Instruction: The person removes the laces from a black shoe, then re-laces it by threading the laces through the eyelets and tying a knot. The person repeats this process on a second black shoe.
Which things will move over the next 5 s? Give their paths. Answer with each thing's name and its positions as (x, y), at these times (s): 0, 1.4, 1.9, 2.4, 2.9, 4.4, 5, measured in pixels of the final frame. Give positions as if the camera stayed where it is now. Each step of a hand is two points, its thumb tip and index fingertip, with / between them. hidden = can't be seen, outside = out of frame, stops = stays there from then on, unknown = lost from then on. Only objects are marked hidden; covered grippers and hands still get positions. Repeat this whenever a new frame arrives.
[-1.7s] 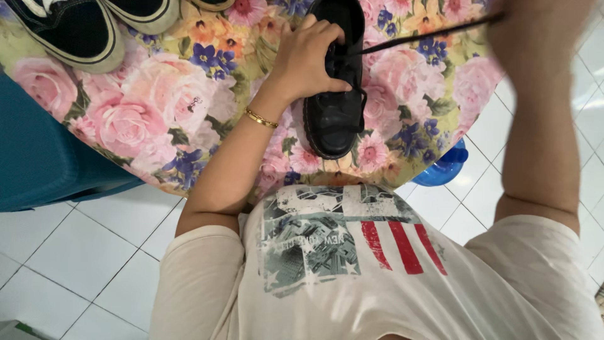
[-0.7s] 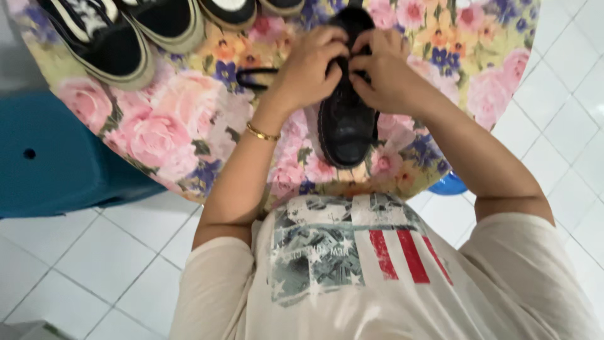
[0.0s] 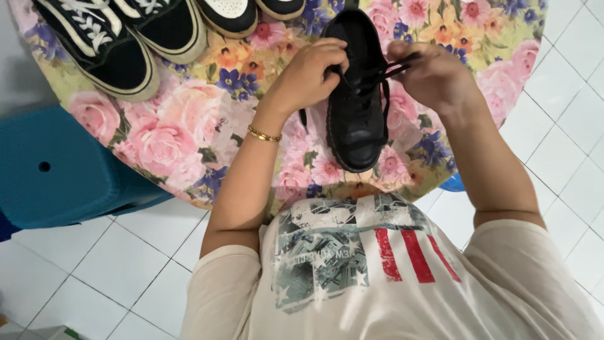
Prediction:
black leather shoe: (357, 93) (349, 97) (350, 101) (358, 97) (350, 104) (343, 90) (351, 97)
black shoelace: (370, 79) (365, 74) (362, 84) (354, 91) (341, 91) (349, 79) (357, 81)
left hand: (333, 72)/(337, 66) (332, 80)/(334, 84) (332, 85)/(328, 90) (324, 93)/(323, 102) (281, 73)/(296, 68) (336, 72)/(315, 75) (338, 59)/(333, 22)
right hand: (412, 74)/(407, 57) (355, 52)/(369, 61) (357, 60)/(380, 70) (364, 58)/(389, 73) (359, 65)/(386, 74) (366, 47)/(370, 55) (346, 92)/(347, 73)

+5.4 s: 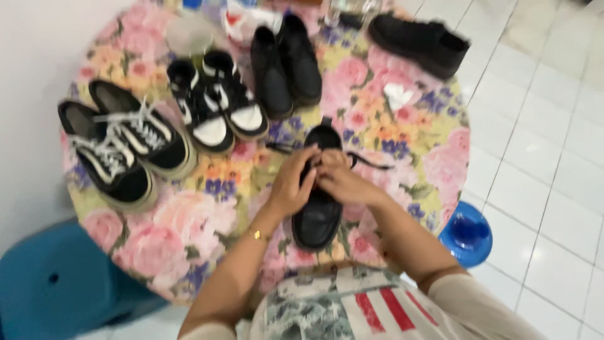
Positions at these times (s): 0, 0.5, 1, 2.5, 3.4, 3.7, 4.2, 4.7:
black leather shoe: (319, 187) (303, 183) (298, 185) (289, 182) (300, 179) (306, 176) stops
black shoelace: (328, 162) (324, 170) (335, 159) (374, 170) (346, 172) (352, 173) (376, 160) (373, 177)
left hand: (315, 168)/(313, 145) (304, 162)/(300, 159) (307, 158)/(303, 155) (297, 171)/(295, 167) (309, 176)/(299, 173) (311, 186)/(301, 175) (310, 183)/(301, 173) (310, 177)/(300, 172)
right hand: (317, 181)/(314, 175) (330, 172)/(332, 175) (340, 149)/(346, 156) (459, 160)/(456, 168) (341, 165)/(343, 167) (373, 141)/(370, 145) (452, 113)/(442, 110) (395, 141)/(397, 130)

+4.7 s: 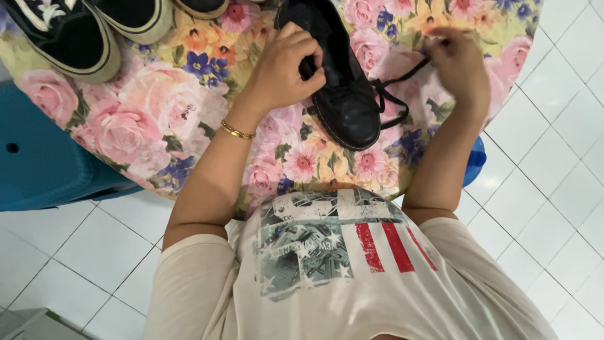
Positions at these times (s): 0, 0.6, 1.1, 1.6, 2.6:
black shoelace: (393, 85) (387, 87) (376, 81) (327, 92) (344, 33)
left hand: (323, 72)/(312, 63) (356, 100)/(363, 91) (310, 111)/(318, 107) (154, 136)/(155, 133) (319, 30)/(301, 49)
right hand: (438, 40)/(445, 23) (369, 98)/(365, 85) (368, 76)/(371, 86) (471, 53)/(458, 74) (469, 42)/(465, 45)

